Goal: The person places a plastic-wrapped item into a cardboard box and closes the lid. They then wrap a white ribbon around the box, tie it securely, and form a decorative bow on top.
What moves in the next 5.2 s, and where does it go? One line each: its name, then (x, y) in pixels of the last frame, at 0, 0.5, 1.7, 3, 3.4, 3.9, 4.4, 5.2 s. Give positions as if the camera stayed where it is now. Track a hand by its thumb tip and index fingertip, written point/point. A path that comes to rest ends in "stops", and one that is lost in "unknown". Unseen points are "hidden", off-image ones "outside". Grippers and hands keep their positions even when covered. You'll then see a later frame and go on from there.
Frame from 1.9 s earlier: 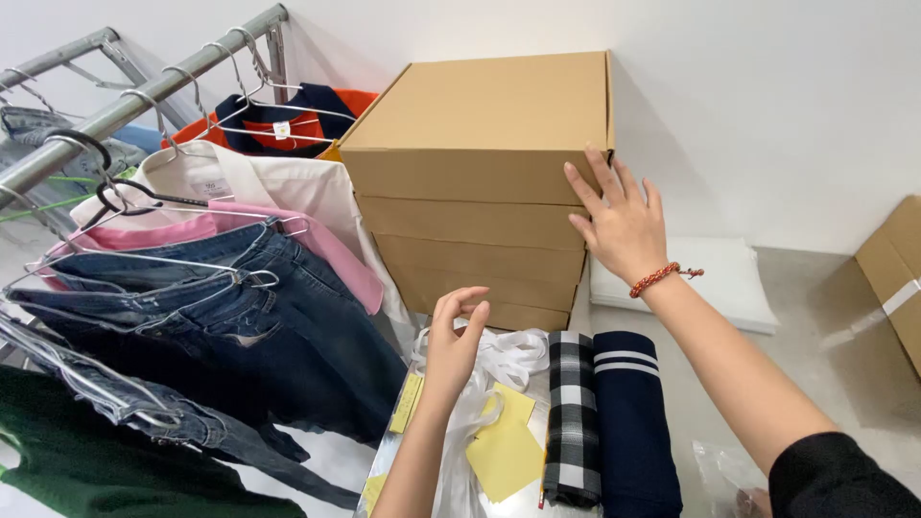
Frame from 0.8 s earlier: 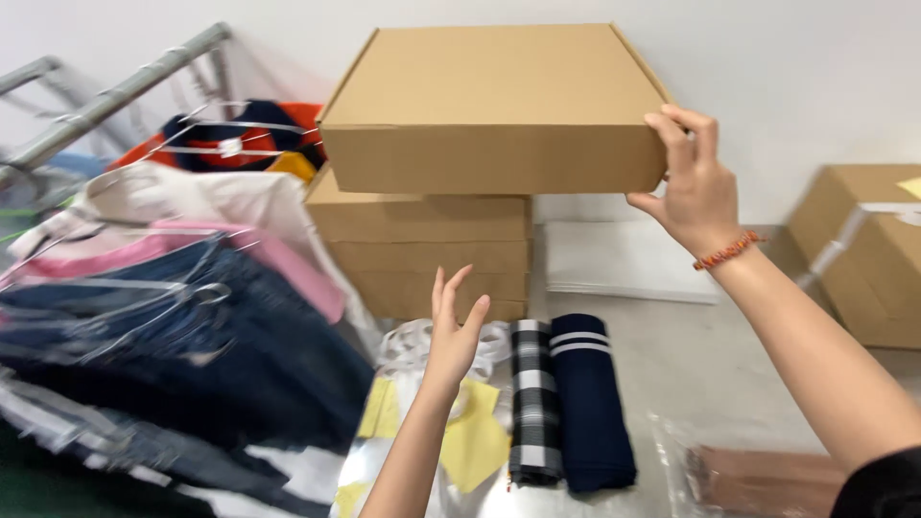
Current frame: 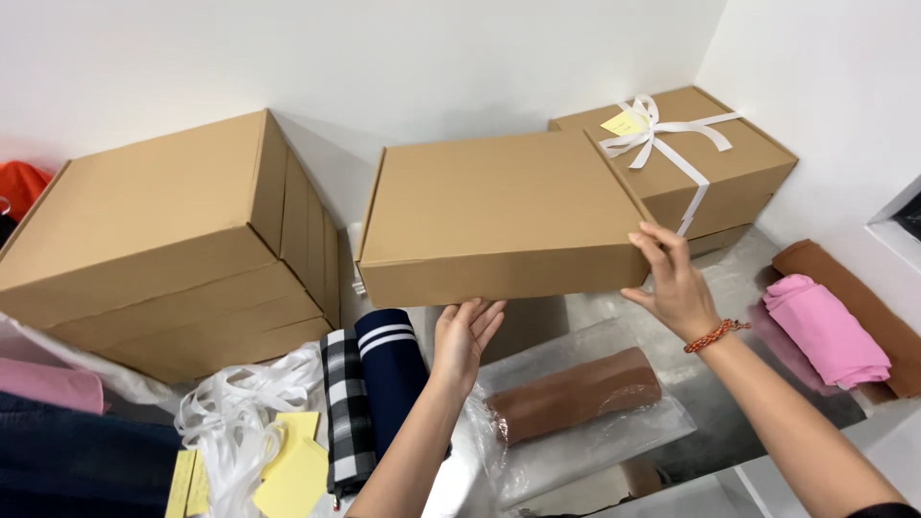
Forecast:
brown cardboard mailer box: (501, 219) (517, 273) (532, 251) (529, 277) (529, 277) (529, 277) (529, 277) (506, 216)
plastic-wrapped brown fabric roll: (573, 396) (573, 396) (573, 396) (577, 405) (580, 414) (590, 400) (524, 279) (518, 293)
left hand: (479, 298)/(475, 295) (477, 323)/(490, 338) (481, 137)/(465, 146) (493, 421)/(462, 419) (512, 417)/(490, 426) (499, 416)/(481, 394) (461, 274)/(436, 280) (449, 289)/(431, 286)
right hand: (622, 287)/(631, 235) (621, 319)/(614, 273) (621, 310)/(621, 293) (639, 361)/(655, 370) (644, 372)/(653, 390) (680, 374)/(678, 365) (582, 252)/(594, 236) (560, 131)/(572, 126)

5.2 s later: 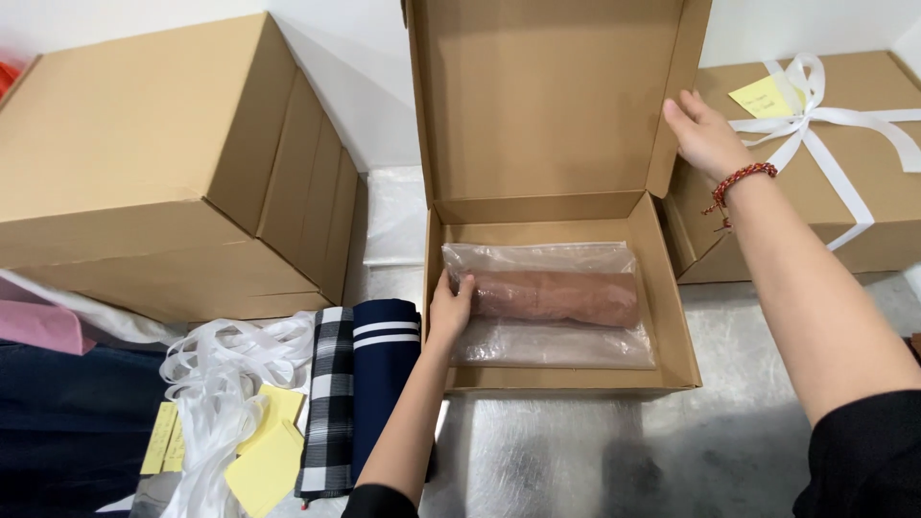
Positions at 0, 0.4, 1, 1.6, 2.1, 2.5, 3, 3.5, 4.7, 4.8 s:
brown cardboard mailer box: (554, 230) (564, 251) (587, 343) (575, 341) (562, 327) (562, 334) (599, 335) (661, 383) (646, 356) (651, 352)
left hand: (469, 278)/(451, 264) (422, 287)/(422, 271) (393, 334)/(398, 318) (418, 360)/(411, 344) (443, 356)/(428, 344) (452, 346)/(434, 338) (425, 368)/(435, 310) (394, 366)/(425, 335) (450, 358)/(390, 278) (452, 357)/(396, 284)
right hand: (667, 103)/(685, 93) (689, 155)/(695, 142) (762, 307)/(748, 292) (732, 424)/(712, 394) (699, 447)/(690, 362) (679, 325)/(669, 321) (754, 320)/(736, 331) (880, 343)/(865, 358) (834, 350)/(855, 282) (841, 356)/(883, 278)

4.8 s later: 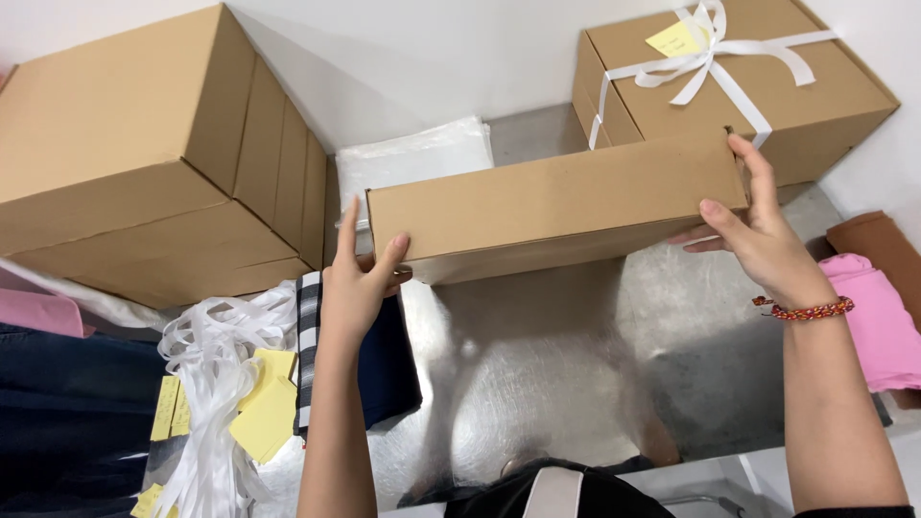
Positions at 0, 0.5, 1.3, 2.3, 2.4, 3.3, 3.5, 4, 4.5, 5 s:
brown cardboard mailer box: (554, 209) (581, 270) (548, 278) stops
long white ribbon: hidden hidden hidden (247, 376) (251, 375) (300, 452) outside outside outside outside
left hand: (403, 239)/(356, 197) (441, 382)/(414, 299) (460, 384)/(432, 342) (262, 390)/(250, 381) (261, 389)/(255, 387) (263, 511)/(314, 474) outside/(306, 481) outside outside outside
right hand: (707, 203)/(732, 138) (718, 290)/(729, 235) (580, 311)/(592, 278) unknown

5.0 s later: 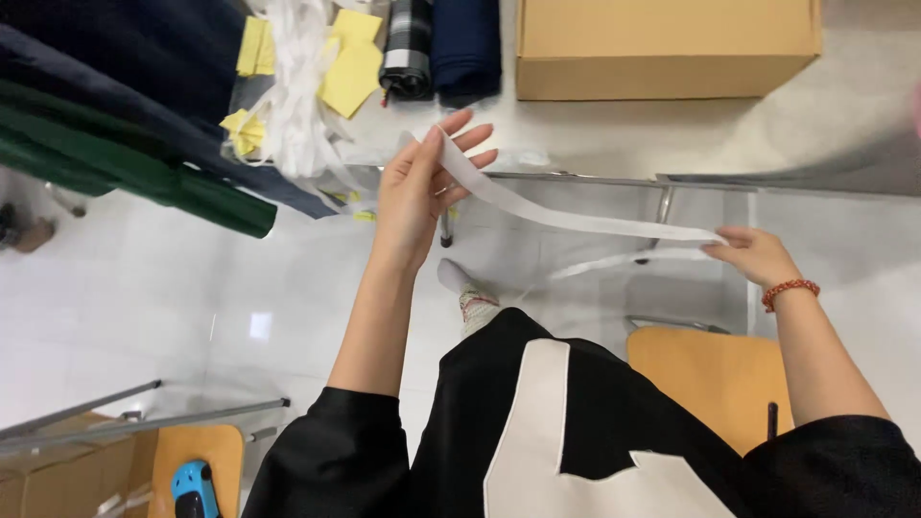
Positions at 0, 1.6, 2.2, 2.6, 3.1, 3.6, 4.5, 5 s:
long white ribbon: (568, 222) (631, 234) (700, 155) (779, 162) (803, 127) (802, 145) (792, 150) (803, 94)
left hand: (437, 129)/(470, 117) (646, 332)/(652, 332) (653, 215)/(649, 149) unknown
right hand: (703, 246)/(714, 231) (676, 146)/(652, 149) (708, 160)/(711, 199) (847, 90)/(842, 125) (796, 144)/(842, 123) (807, 139)/(780, 133) (838, 130)/(819, 180) (901, 126)/(905, 151)

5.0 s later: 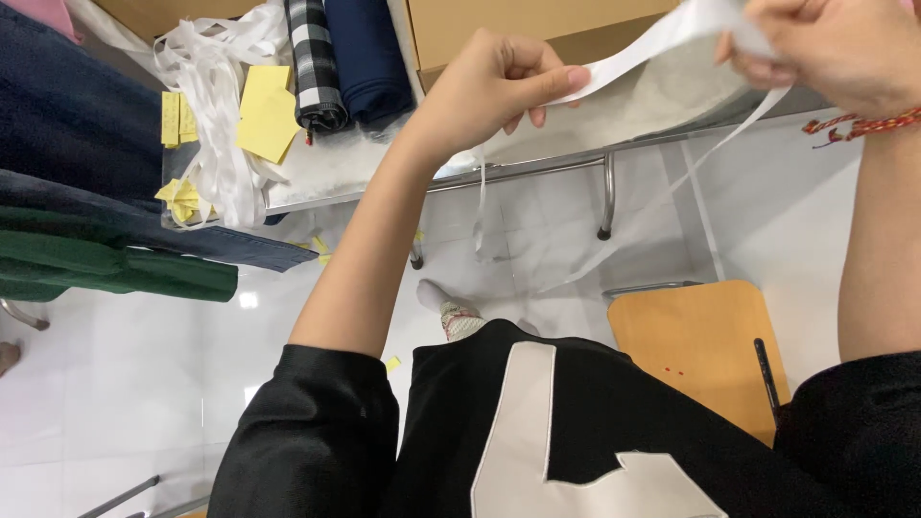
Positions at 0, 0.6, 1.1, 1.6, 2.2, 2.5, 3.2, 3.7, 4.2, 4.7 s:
brown cardboard mailer box: (540, 22) (540, 22) (540, 22) (540, 22) (535, 8) (534, 17) (554, 4) outside outside outside
long white ribbon: (648, 46) (591, 104) outside outside outside (528, 2) outside outside outside outside
left hand: (586, 75)/(554, 113) (487, 103)/(462, 127) (433, 21)/(406, 44) outside/(391, 5) outside/(403, 19) (394, 26)/(406, 47) outside/(409, 5) outside outside outside
right hand: (749, 56)/(758, 76) (704, 94)/(724, 106) outside outside outside outside outside outside outside outside

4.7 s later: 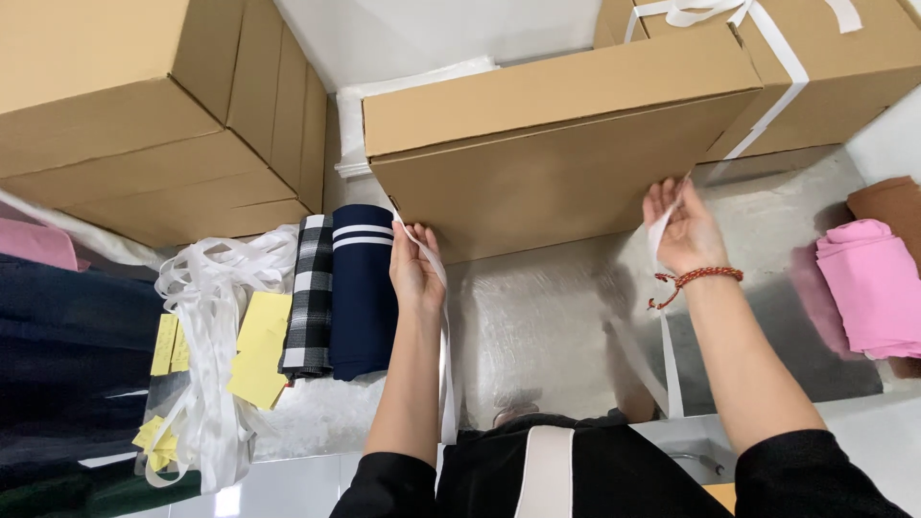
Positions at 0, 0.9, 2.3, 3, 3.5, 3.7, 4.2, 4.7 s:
long white ribbon: (662, 227) (555, 234) (567, 239) (560, 248) (579, 232) (574, 245) (576, 245) (570, 250)
left hand: (398, 225)/(404, 224) (557, 231)/(551, 233) (574, 238)/(569, 239) (536, 271)/(554, 259) (559, 146)/(586, 136) (567, 15)/outside (550, 268)/(515, 261) (555, 287)/(554, 290)
right hand: (685, 179)/(674, 181) (564, 231)/(560, 230) (577, 248)/(601, 226) (569, 242)/(579, 252) (568, 247)/(590, 258) (567, 248)/(590, 261) (575, 255)/(581, 258) (573, 247)/(584, 257)

